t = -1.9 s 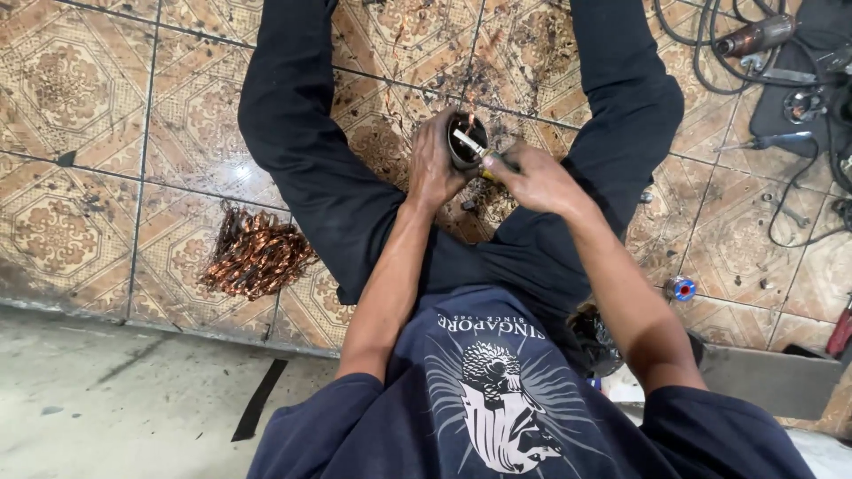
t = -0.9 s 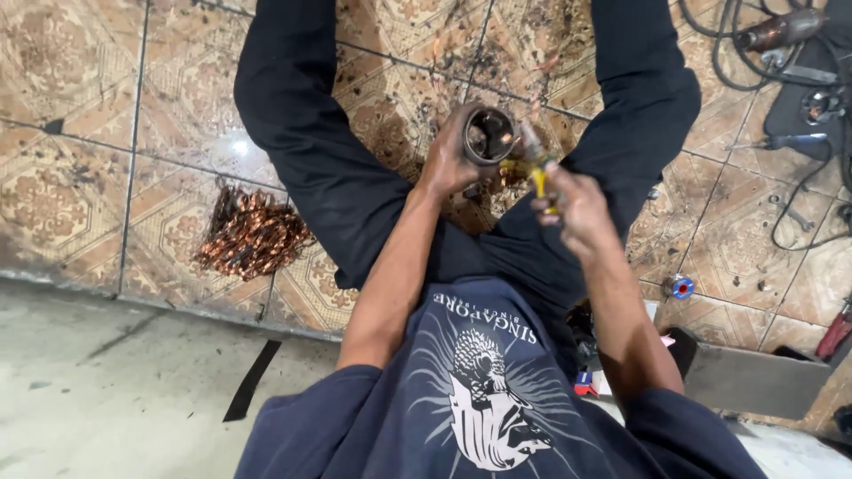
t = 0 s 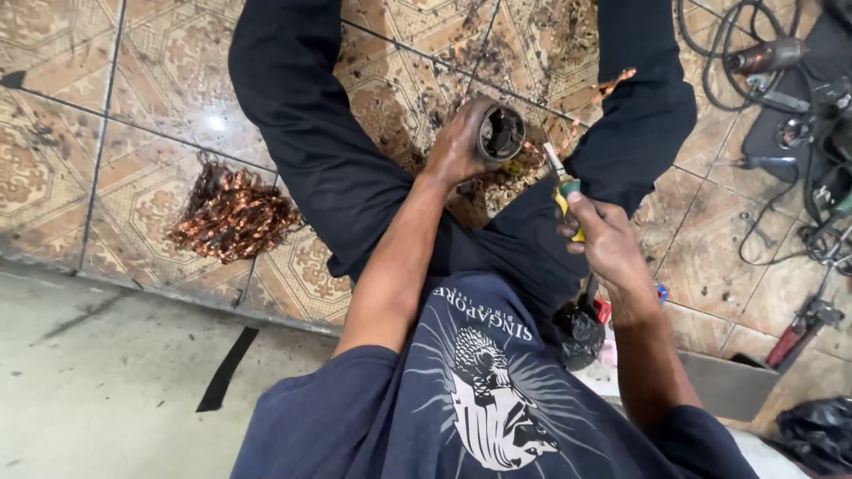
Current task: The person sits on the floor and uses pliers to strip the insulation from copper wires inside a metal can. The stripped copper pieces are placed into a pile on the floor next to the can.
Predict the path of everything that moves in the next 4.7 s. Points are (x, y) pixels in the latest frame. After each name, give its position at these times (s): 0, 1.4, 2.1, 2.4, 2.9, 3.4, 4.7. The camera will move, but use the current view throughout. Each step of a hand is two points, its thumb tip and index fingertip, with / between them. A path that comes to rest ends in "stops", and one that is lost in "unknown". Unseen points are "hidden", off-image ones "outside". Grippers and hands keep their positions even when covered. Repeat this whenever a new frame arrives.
cylindrical metal can: (497, 133) (463, 110) (456, 108) (446, 103) (442, 103) (463, 119) (462, 122)
yellow and green pliers: (563, 184) (503, 178) (505, 168) (494, 168) (479, 172) (437, 133) (473, 149)
long crinkled copper strip: (586, 113) (454, 36) (437, 51) (458, 48) (447, 48) (484, 51) (489, 69)
left hand: (511, 170)/(495, 103) (483, 133)/(454, 77) (484, 125)/(436, 81) (478, 112)/(434, 79) (477, 112)/(430, 91) (427, 104)/(444, 132) (458, 79)/(452, 80)
right hand: (570, 189)/(568, 224) (512, 180)/(517, 200) (505, 164)/(517, 191) (496, 171)/(501, 194) (486, 186)/(490, 200) (430, 157)/(430, 159) (486, 133)/(486, 158)

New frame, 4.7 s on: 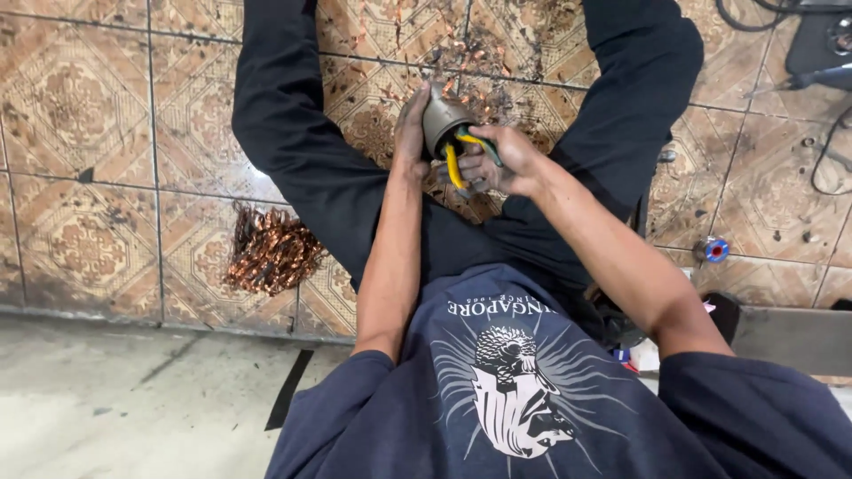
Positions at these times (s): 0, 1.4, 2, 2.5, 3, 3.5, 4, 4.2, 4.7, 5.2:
cylindrical metal can: (446, 122) (429, 102) (441, 106) (441, 110) (464, 134) (476, 144) (500, 154) (497, 164) (470, 144) (448, 146)
yellow and green pliers: (461, 146) (508, 199) (472, 111) (467, 113) (489, 135) (484, 143) (521, 156) (519, 157) (515, 157) (453, 129)
long crinkled copper strip: (459, 67) (434, 102) (445, 97) (578, 68) (579, 75) (558, 92) (600, 92) (555, 95) (607, 68) (521, 67)
left hand: (428, 84)/(430, 85) (456, 117)/(404, 76) (464, 122)/(421, 75) (470, 136)/(433, 74) (480, 163)/(465, 98) (479, 174)/(477, 99) (516, 183)/(508, 112) (504, 194)/(515, 120) (500, 175)/(463, 108) (492, 156)/(464, 113)
right hand: (470, 127)/(474, 151) (518, 217)/(514, 227) (479, 124)/(520, 133) (476, 132)/(502, 129) (517, 144)/(517, 134) (510, 160)/(524, 149) (546, 168)/(558, 156) (521, 174)/(537, 162) (515, 184)/(558, 185) (466, 159)/(470, 148)

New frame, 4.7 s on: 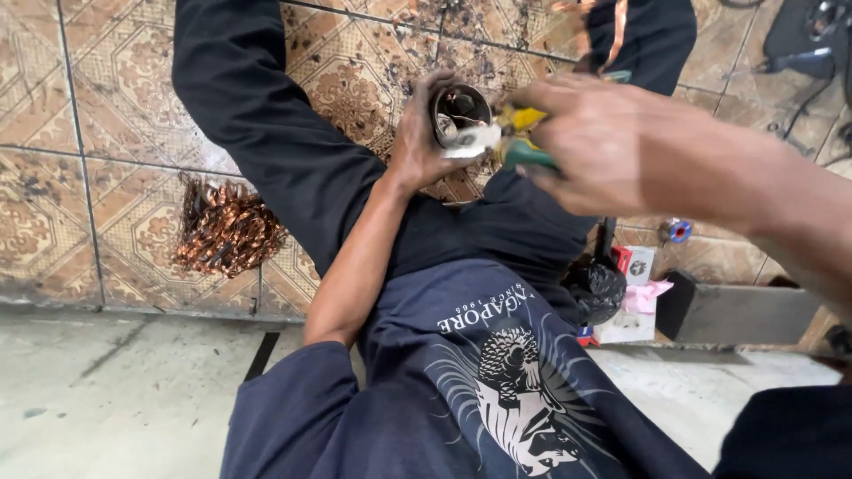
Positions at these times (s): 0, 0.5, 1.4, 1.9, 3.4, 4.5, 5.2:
cylindrical metal can: (457, 116) (432, 117) (405, 81) (416, 81) (406, 82) (413, 89) (406, 86)
yellow and green pliers: (513, 137) (449, 104) (456, 172) (448, 128) (432, 123) (428, 128) (436, 130)
long crinkled copper strip: (612, 37) (517, 30) (383, 19) (403, 12) hidden (372, 21) (365, 18)
left hand: (488, 152)/(451, 75) (480, 131)/(450, 80) (361, 52)/(398, 47) (378, 48)/(404, 53) (380, 36)/(399, 47) (386, 45)/(399, 48) (380, 48)/(400, 55)
right hand: (513, 169)/(556, 169) (465, 142)/(466, 127) (474, 160)/(427, 177) (458, 105)/(474, 134) (443, 110)/(448, 137) (422, 136)/(428, 155) (449, 112)/(437, 139)

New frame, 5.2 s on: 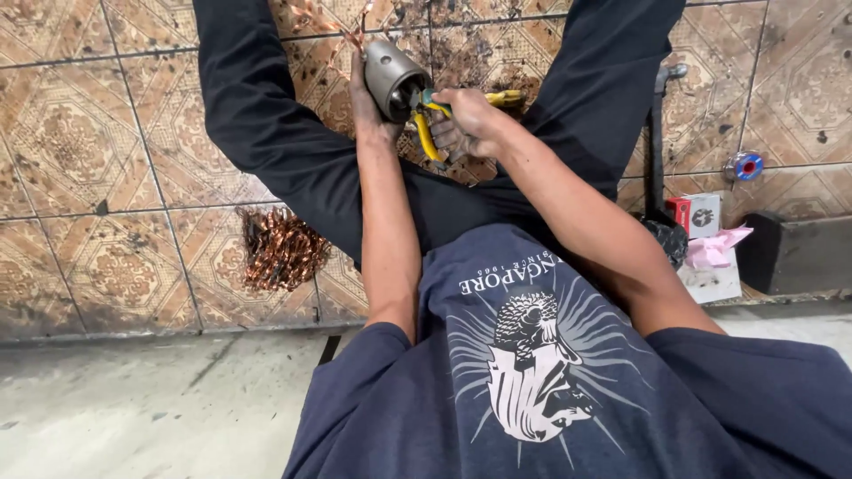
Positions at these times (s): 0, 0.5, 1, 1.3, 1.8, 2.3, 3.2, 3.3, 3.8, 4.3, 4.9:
cylindrical metal can: (395, 81) (406, 81) (416, 84) (418, 82) (411, 85) (404, 80) (405, 77) (405, 76) (417, 84) (419, 81) (408, 84)
yellow and green pliers: (427, 114) (426, 118) (432, 114) (427, 111) (430, 122) (437, 128) (428, 125) (432, 127) (436, 121) (433, 112) (425, 125)
long crinkled copper strip: (343, 29) (368, 19) (349, 49) (290, 46) (299, 54) (281, 64) (271, 51) (280, 62) (292, 43) (308, 24) (417, 56)
left hand: (362, 53)/(385, 54) (377, 59)/(403, 58) (401, 57)/(399, 62) (399, 51)/(402, 53) (390, 51)/(402, 54) (379, 50)/(395, 53) (382, 50)/(397, 52) (380, 48)/(398, 52) (396, 55)/(408, 65) (394, 51)/(404, 66) (383, 52)/(393, 61)
right hand: (435, 94)/(430, 123) (429, 94)/(436, 120) (424, 108)/(431, 128) (420, 117)/(433, 135) (430, 140)/(445, 137) (443, 115)/(455, 140) (429, 108)/(440, 128) (432, 115)/(447, 134) (442, 105)/(451, 126) (426, 115)/(432, 138) (431, 147)/(433, 134)

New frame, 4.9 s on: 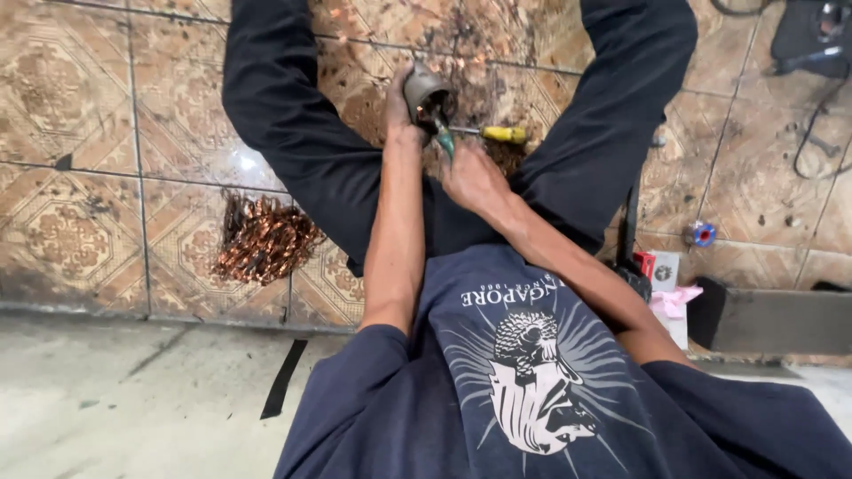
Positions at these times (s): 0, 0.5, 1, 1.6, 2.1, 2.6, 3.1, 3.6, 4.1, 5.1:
cylindrical metal can: (427, 97) (420, 88) (414, 86) (424, 87) (398, 76) (419, 73) (406, 74) (410, 80) (428, 112) (418, 100)
yellow and green pliers: (443, 136) (455, 135) (434, 134) (477, 132) (526, 138) (458, 106) outside outside outside (465, 149)
long crinkled copper strip: (441, 73) (427, 107) (412, 90) (438, 88) (399, 45) (412, 49) (401, 63) (397, 59) (434, 59) (429, 63)
left hand: (410, 62)/(417, 73) (396, 53)/(404, 63) (388, 55)/(410, 63) (399, 53)/(412, 62) (426, 64)/(356, 55) (449, 87)/(379, 42) (440, 81)/(372, 47) (438, 91)/(384, 56) (450, 97)/(398, 89) (406, 75)/(405, 99)
right hand: (445, 157)/(448, 146) (452, 145)/(468, 173) (432, 145)/(438, 155) (488, 128)/(472, 142) (532, 142)/(536, 165) (451, 118)/(471, 145) outside unknown

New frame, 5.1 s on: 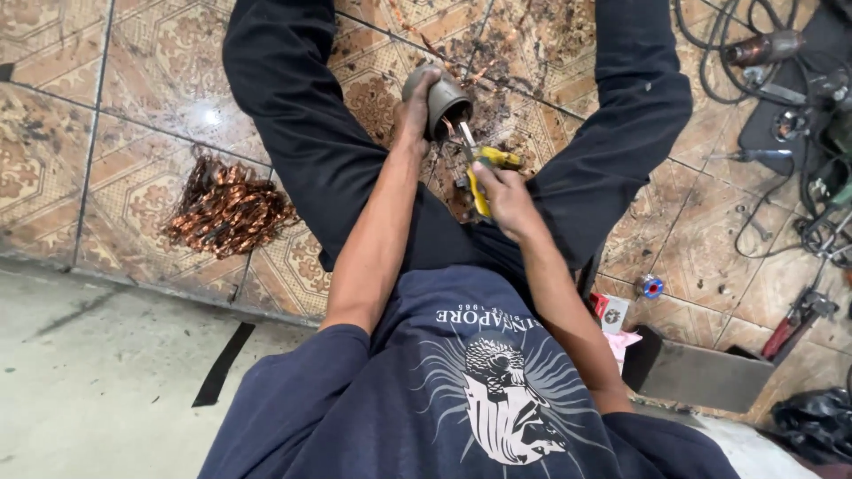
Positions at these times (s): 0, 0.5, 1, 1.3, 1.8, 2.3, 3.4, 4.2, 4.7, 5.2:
cylindrical metal can: (439, 102) (444, 106) (445, 107) (449, 113) (453, 113) (449, 106) (430, 99) (425, 116) (422, 98) (438, 88)
yellow and green pliers: (477, 161) (463, 146) (450, 139) (461, 158) (468, 151) (457, 135) (466, 141) (447, 140) (435, 174) (527, 152)
long crinkled copper strip: (459, 69) (455, 54) (458, 28) (449, 30) (459, 30) (470, 38) (454, 30) (468, 33) (472, 50) (440, 36)
left hand: (437, 75)/(424, 98) (433, 74)/(424, 100) (433, 74)/(432, 86) (430, 75)/(438, 87) (444, 74)/(451, 80) (443, 72)/(438, 90) (417, 65)/(427, 73) (406, 76)/(417, 84) (396, 68)/(410, 75) (465, 111)/(411, 49)
right hand: (475, 166)/(475, 187) (455, 158)/(461, 176) (440, 147)/(453, 170) (460, 168)/(480, 187) (463, 161)/(474, 182) (449, 142)/(458, 156) (460, 144)/(468, 176) (451, 166)/(459, 158) (430, 185)/(434, 200) (521, 159)/(518, 176)

